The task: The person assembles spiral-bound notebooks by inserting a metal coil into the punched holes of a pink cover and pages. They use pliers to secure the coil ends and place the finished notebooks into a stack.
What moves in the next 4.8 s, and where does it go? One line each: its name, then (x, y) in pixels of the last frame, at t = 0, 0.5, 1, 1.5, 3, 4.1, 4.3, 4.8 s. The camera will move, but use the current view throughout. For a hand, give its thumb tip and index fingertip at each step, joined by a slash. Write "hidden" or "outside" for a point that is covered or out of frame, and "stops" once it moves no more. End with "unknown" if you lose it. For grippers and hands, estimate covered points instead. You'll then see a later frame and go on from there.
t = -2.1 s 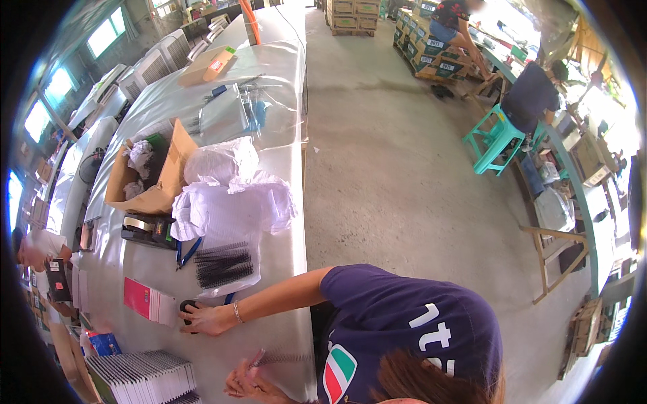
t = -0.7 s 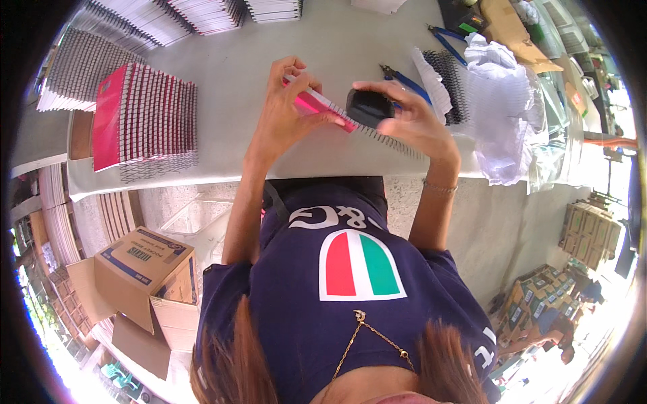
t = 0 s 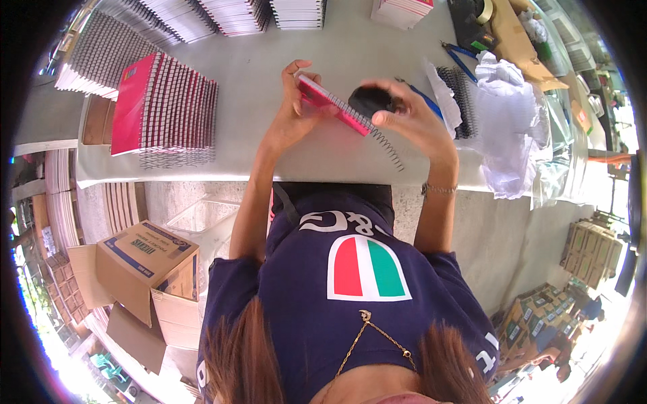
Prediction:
pink notebook: (333, 105) (334, 111) (336, 113) (341, 106) (114, 96) (133, 101) (133, 102) (130, 95)
metal spiral coil: (364, 123) (356, 116) (353, 116) (351, 96) (145, 93) (152, 97) (151, 97) (147, 101)
black rounded pad tool: (371, 102) (359, 97) (343, 89) (353, 82) stops
left hand: (337, 116)/(312, 71) (326, 104)/(318, 73) (326, 100)/(323, 72) (318, 100)/(316, 91) (85, 126)/(81, 124) (172, 118)/(122, 99) (171, 120)/(123, 99) (155, 125)/(98, 107)
right hand: (379, 137)/(365, 92) (367, 125)/(351, 88) (343, 105)/(340, 75) (405, 112)/(426, 93) (404, 108)/(413, 92) (404, 108)/(413, 92) (405, 109)/(414, 93) (420, 55)/(427, 45)

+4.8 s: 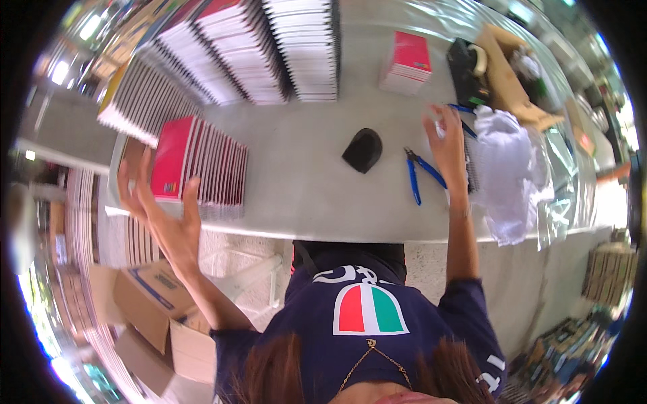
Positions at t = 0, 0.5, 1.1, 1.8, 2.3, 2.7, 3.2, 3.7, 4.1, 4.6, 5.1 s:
pink notebook: (411, 52) (438, 52) (365, 168) (353, 184) (358, 184) (351, 177) (352, 174) (336, 171) (318, 167) (314, 168) (300, 166)
metal spiral coil: hidden hidden hidden (485, 168) (411, 192) (419, 190) (418, 185) (404, 185) (364, 187) (353, 190) (337, 190)
black rounded pad tool: (362, 149) (362, 149) (362, 149) (362, 149) (362, 149) (362, 149) (362, 149) (362, 149) (357, 145) (360, 170) (361, 173)
left hand: (198, 177)/(150, 152) (343, 161)/(340, 136) (337, 169)/(348, 155) (385, 193)/(362, 174) (379, 191)/(366, 174) (372, 182)/(355, 167) (362, 173)/(349, 157) (343, 175)/(321, 157) (322, 170)/(298, 146) (323, 175)/(299, 148) (316, 178)/(286, 133)
right hand: (424, 119)/(431, 108) (438, 59)/(445, 62) (480, 175)/(486, 171) (492, 161)/(489, 153) (401, 195)/(404, 187) (388, 186)/(388, 185) (376, 182)/(381, 176) (369, 180)/(371, 181) (347, 170)/(356, 139) (359, 186)/(355, 172) (353, 203)/(353, 189)

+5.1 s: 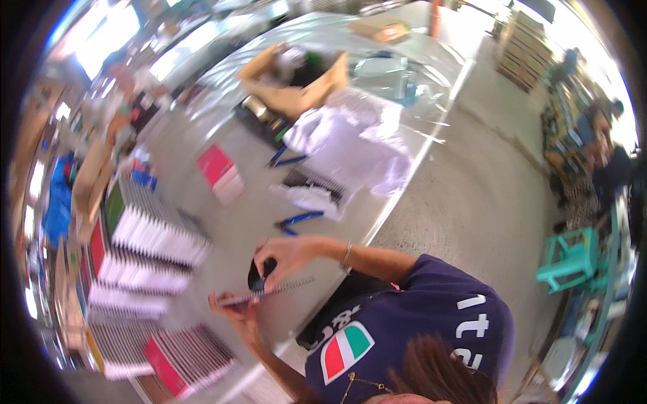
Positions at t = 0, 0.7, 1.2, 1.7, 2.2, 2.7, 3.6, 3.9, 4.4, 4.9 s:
pink notebook: (241, 300) (257, 291) (258, 288) (258, 288) (260, 288) (260, 286) (260, 284) (251, 291) stops
metal spiral coil: (275, 290) (283, 281) (273, 280) (268, 280) (266, 277) (264, 276) (257, 271) (249, 278) stops
black rounded pad tool: (260, 274) (269, 275) (254, 270) (244, 272) (253, 263) (250, 248) (241, 256) stops
blue-handled pliers: (295, 222) (295, 222) (295, 222) (295, 222) (295, 222) (295, 222) (297, 282) (280, 306) stops
left hand: (254, 298)/(211, 290) (275, 285)/(232, 275) (276, 283)/(236, 272) (275, 282)/(237, 272) (270, 279)/(237, 276) (268, 278)/(234, 273) (254, 289)/(249, 285) (256, 299)/(245, 295) (260, 303)/(247, 298) (262, 303)/(248, 297)
right hand: (276, 295)/(273, 284) (287, 282)/(288, 267) (276, 273)/(278, 262) (260, 273)/(258, 262) (269, 264)/(258, 255) (250, 236)/(255, 236) (282, 282)/(274, 259) (272, 313)/(262, 300) (273, 314)/(263, 303) (271, 315)/(268, 304)

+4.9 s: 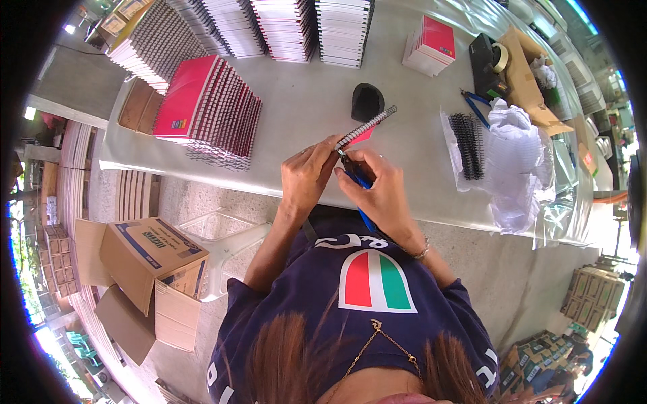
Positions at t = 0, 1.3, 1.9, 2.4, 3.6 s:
pink notebook: (355, 136) (142, 82) (189, 103) (187, 104) (196, 85)
pink notebook: (438, 35) (438, 35) (438, 35) (438, 35) (413, 48)
metal spiral coil: (366, 126) (156, 69) (207, 101) (205, 102) (208, 97)
blue-handled pliers: (356, 177) (429, 134) (429, 134) (429, 134) (420, 141)
left hand: (337, 152)/(337, 136) (143, 30)/(168, 13) (217, 54)/(233, 54) (220, 54)/(233, 58) (381, 89)/(375, 68)
right hand: (340, 173)/(349, 161) (416, 129)/(424, 121) (418, 130)/(425, 121) (418, 129)/(425, 121) (428, 87)/(433, 80)

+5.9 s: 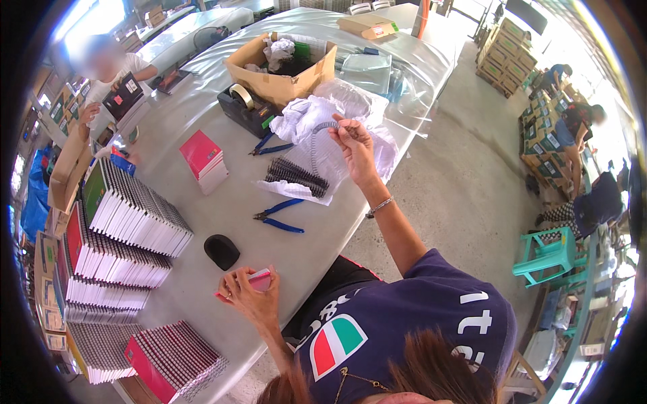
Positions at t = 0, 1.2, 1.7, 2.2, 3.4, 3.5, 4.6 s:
pink notebook: (251, 283) (250, 281) (251, 279) (248, 280) (227, 306) (228, 304) (243, 285)
metal spiral coil: (317, 131) (293, 242) (293, 246) (290, 244) (271, 282) (269, 281) (272, 271)
black rounded pad tool: (221, 251) (221, 251) (221, 251) (221, 251) (218, 258) (217, 256) (254, 263)
left hand: (268, 272)/(253, 275) (263, 274)/(252, 270) (262, 274)/(252, 270) (257, 272)/(252, 265) (237, 307)/(215, 309) (236, 304)/(215, 305) (257, 282)/(210, 283)
right hand: (339, 131)/(340, 124) (272, 259)/(265, 256) (273, 267)/(267, 265) (267, 267)/(267, 259) (234, 263)/(222, 254) (234, 271)/(224, 262) (265, 255)/(270, 253)

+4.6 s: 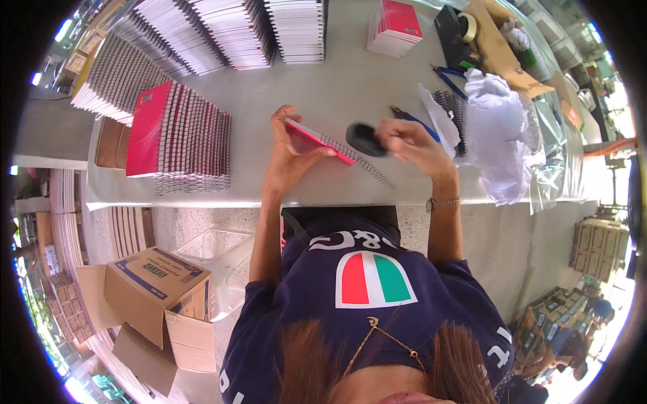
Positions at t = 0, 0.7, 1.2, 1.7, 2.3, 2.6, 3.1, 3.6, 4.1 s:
pink notebook: (318, 142) (320, 143) (324, 149) (335, 137) (342, 145) (338, 138) (341, 145) (342, 143) (335, 146)
metal spiral coil: (357, 160) (346, 155) (340, 155) (341, 127) (342, 124) (341, 127) (345, 132) (346, 132) (337, 131)
black rounded pad tool: (367, 139) (347, 130) (333, 136) (329, 99) stops
blue-handled pliers: (412, 122) (412, 122) (412, 122) (405, 121) (331, 166) (317, 175) (317, 176) (318, 178) (356, 185)
left hand: (335, 154)/(294, 111) (331, 155)/(300, 106) (330, 160)/(306, 112) (315, 133)/(306, 121) (313, 141)/(311, 124) (306, 151)/(309, 131) (314, 149)/(317, 137) (314, 154)/(321, 137) (308, 158)/(313, 134)
right hand: (385, 145)/(381, 147) (355, 133)/(360, 137) (348, 139)/(354, 143) (390, 120)/(403, 98) (331, 171)/(332, 143) (320, 180)/(318, 151) (321, 183)/(318, 152) (319, 182)/(318, 153) (353, 163)/(342, 158)

